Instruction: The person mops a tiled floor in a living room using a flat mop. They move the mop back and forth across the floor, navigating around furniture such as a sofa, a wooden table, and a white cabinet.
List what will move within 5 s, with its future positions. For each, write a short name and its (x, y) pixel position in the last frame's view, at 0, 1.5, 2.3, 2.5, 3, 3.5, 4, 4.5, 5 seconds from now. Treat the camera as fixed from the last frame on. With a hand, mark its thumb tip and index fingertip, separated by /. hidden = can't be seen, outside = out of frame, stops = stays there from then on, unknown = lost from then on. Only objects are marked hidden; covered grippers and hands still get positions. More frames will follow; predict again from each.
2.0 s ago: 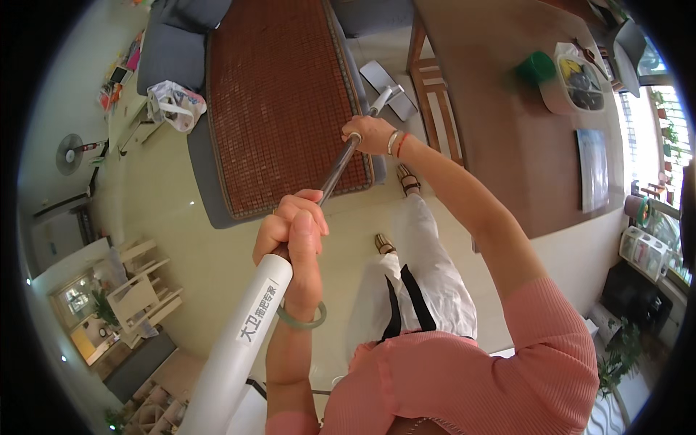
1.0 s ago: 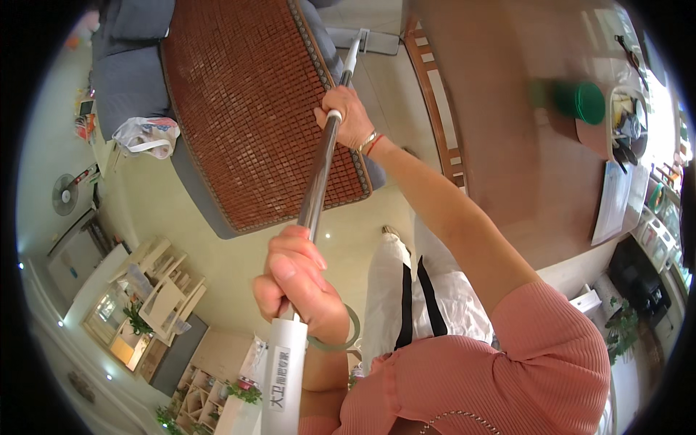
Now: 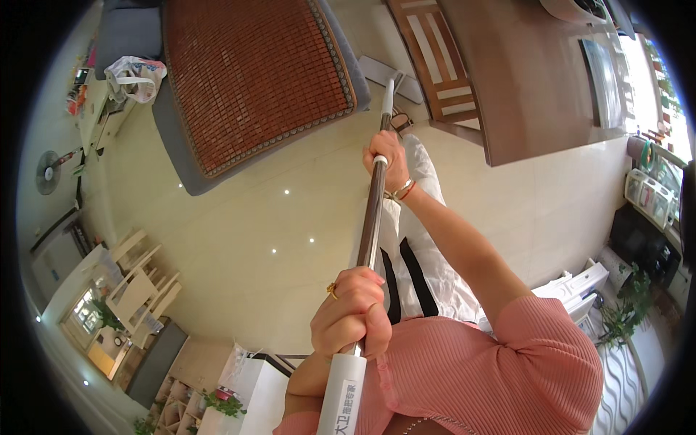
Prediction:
flat mop with steel and white handle: (377, 179) (380, 105) (338, 331) (329, 333) (323, 287) (250, 289) (253, 294) (295, 342) (282, 296)
left hand: (378, 299)/(356, 332) (389, 179)/(390, 210) (314, 399)/(316, 409) (306, 400)/(306, 409) (300, 358)/(288, 370) (220, 351)/(222, 362) (239, 351)/(247, 357) (285, 399)/(291, 403) (277, 355)/(284, 354)
right hand: (366, 151)/(377, 156) (358, 97)/(366, 96) (342, 300)/(346, 301) (335, 301)/(343, 298) (336, 244)/(346, 241) (272, 250)/(272, 251) (271, 259)/(269, 261) (310, 324)/(308, 326) (304, 261)/(298, 262)

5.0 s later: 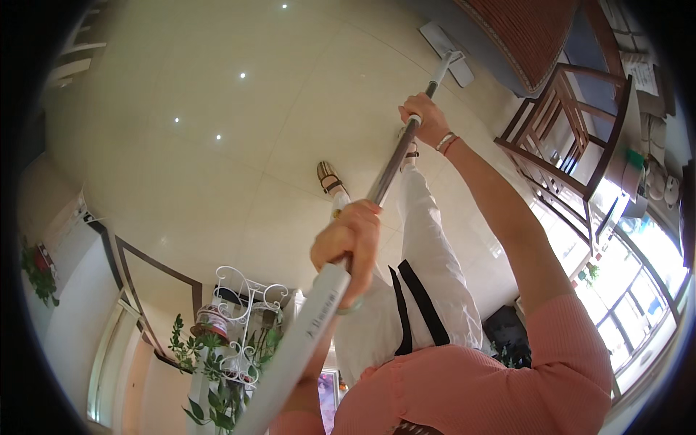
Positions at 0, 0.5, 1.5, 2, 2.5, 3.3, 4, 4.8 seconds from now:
flat mop with steel and white handle: (408, 135) (328, 235) (301, 87) (293, 251) (362, 120) (340, 215) (346, 238) (451, 169)
left hand: (366, 240)/(373, 244) (269, 402)/(285, 402) (204, 192)/(212, 220) (257, 380)/(262, 393) (323, 239)/(327, 264) (294, 390)/(298, 395) (301, 356)/(305, 364) (433, 263)/(426, 280)
right hand: (406, 125)/(407, 119) (333, 218)/(330, 221) (320, 78)/(317, 77) (303, 227)/(300, 229) (362, 107)/(358, 103) (337, 192)/(328, 191) (340, 210)/(337, 208) (427, 151)/(424, 145)

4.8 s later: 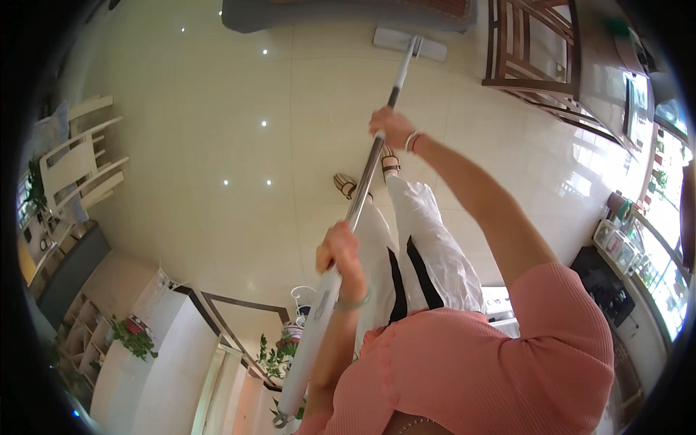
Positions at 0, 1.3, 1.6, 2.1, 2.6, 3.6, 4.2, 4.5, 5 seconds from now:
flat mop with steel and white handle: (376, 149) (431, 111) (391, 183) (410, 208) (465, 199) (377, 220) (447, 203) (340, 235) (459, 205)
left hand: (338, 235)/(345, 248) (398, 168)/(394, 186) (334, 267)/(335, 280) (365, 307)/(355, 313) (461, 249)/(448, 256) (326, 322)/(314, 334) (418, 268)/(404, 281) (289, 340)/(285, 357) (442, 272)/(429, 284)
right hand: (379, 137)/(372, 134) (426, 107)/(421, 104) (384, 171)/(384, 170) (397, 189)/(396, 185) (453, 181)/(456, 183) (368, 204)/(366, 203) (435, 185)/(434, 183) (329, 214)/(328, 212) (442, 188)/(439, 186)

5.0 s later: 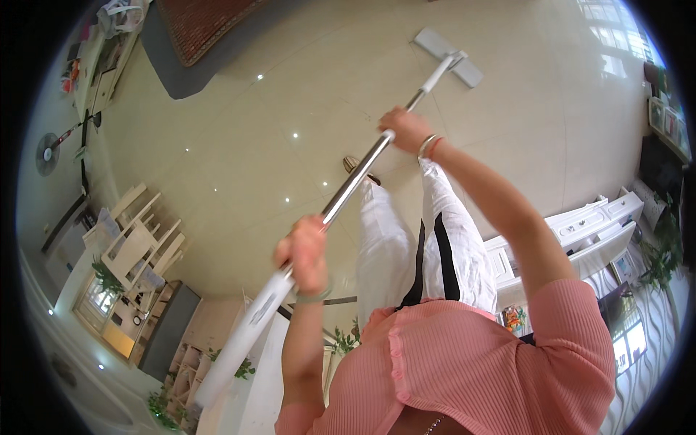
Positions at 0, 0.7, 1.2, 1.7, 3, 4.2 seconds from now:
flat mop with steel and white handle: (378, 148) (354, 196) (284, 230) (473, 187) (473, 193) (351, 201)
left hand: (302, 243)/(304, 258) (291, 268)/(279, 277) (226, 331)/(224, 338) (444, 253)/(428, 264) (439, 270)/(423, 280) (299, 306)/(293, 316)
right hand: (390, 134)/(386, 133) (370, 171)/(369, 170) (297, 208)/(301, 207) (466, 159)/(467, 160) (461, 167)/(461, 168) (351, 171)/(349, 171)

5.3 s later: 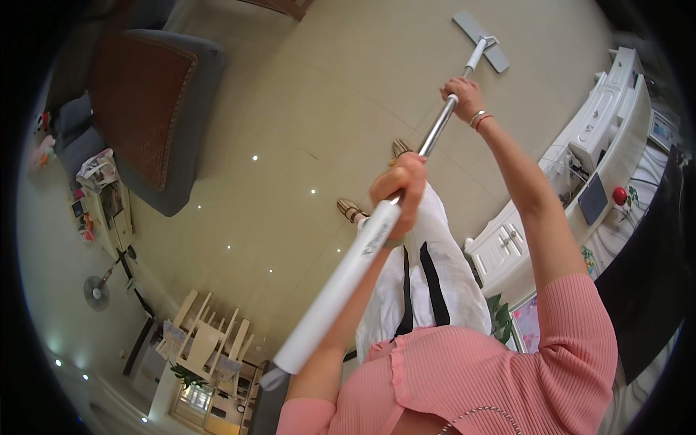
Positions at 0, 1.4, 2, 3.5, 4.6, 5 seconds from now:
flat mop with steel and white handle: (445, 114) (390, 225) (442, 233) (482, 273) (342, 317) (446, 305)
left hand: (417, 177)/(405, 195) (323, 324)/(321, 332) (403, 290)/(394, 298) (461, 326)/(451, 333) (332, 410)/(321, 412) (421, 372)/(407, 377)
right hand: (443, 97)/(444, 98) (389, 199)/(387, 198) (442, 202)/(443, 202) (475, 239)/(475, 240) (324, 277)/(326, 276) (435, 267)/(435, 267)

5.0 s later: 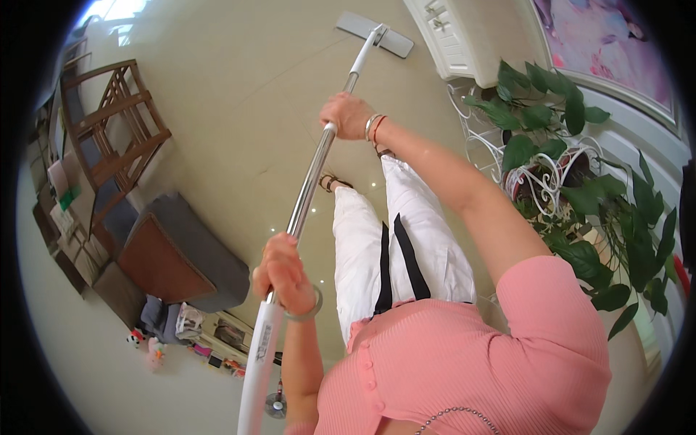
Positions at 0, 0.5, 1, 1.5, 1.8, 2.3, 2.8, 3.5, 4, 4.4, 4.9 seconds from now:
flat mop with steel and white handle: (324, 145) (359, 192) (302, 279) (333, 299) (426, 265) (496, 246) (450, 240) (236, 289) (247, 280) (306, 139) (279, 121)
left hand: (277, 263)/(285, 285) (317, 295)/(321, 311) (264, 355)/(266, 364) (321, 393)/(303, 395) (418, 350)/(399, 363) (504, 324)/(497, 335) (448, 315)/(435, 332) (217, 367)/(224, 376) (240, 365)/(239, 373) (282, 235)/(266, 257) (239, 202)/(241, 223)
right hand: (327, 128)/(330, 129) (358, 163)/(362, 165) (306, 244)/(307, 247) (323, 250)/(327, 253) (413, 206)/(414, 216) (481, 185)/(476, 197) (428, 189)/(429, 195) (241, 259)/(244, 261) (266, 249)/(265, 249) (322, 105)/(325, 108) (299, 89)/(302, 91)

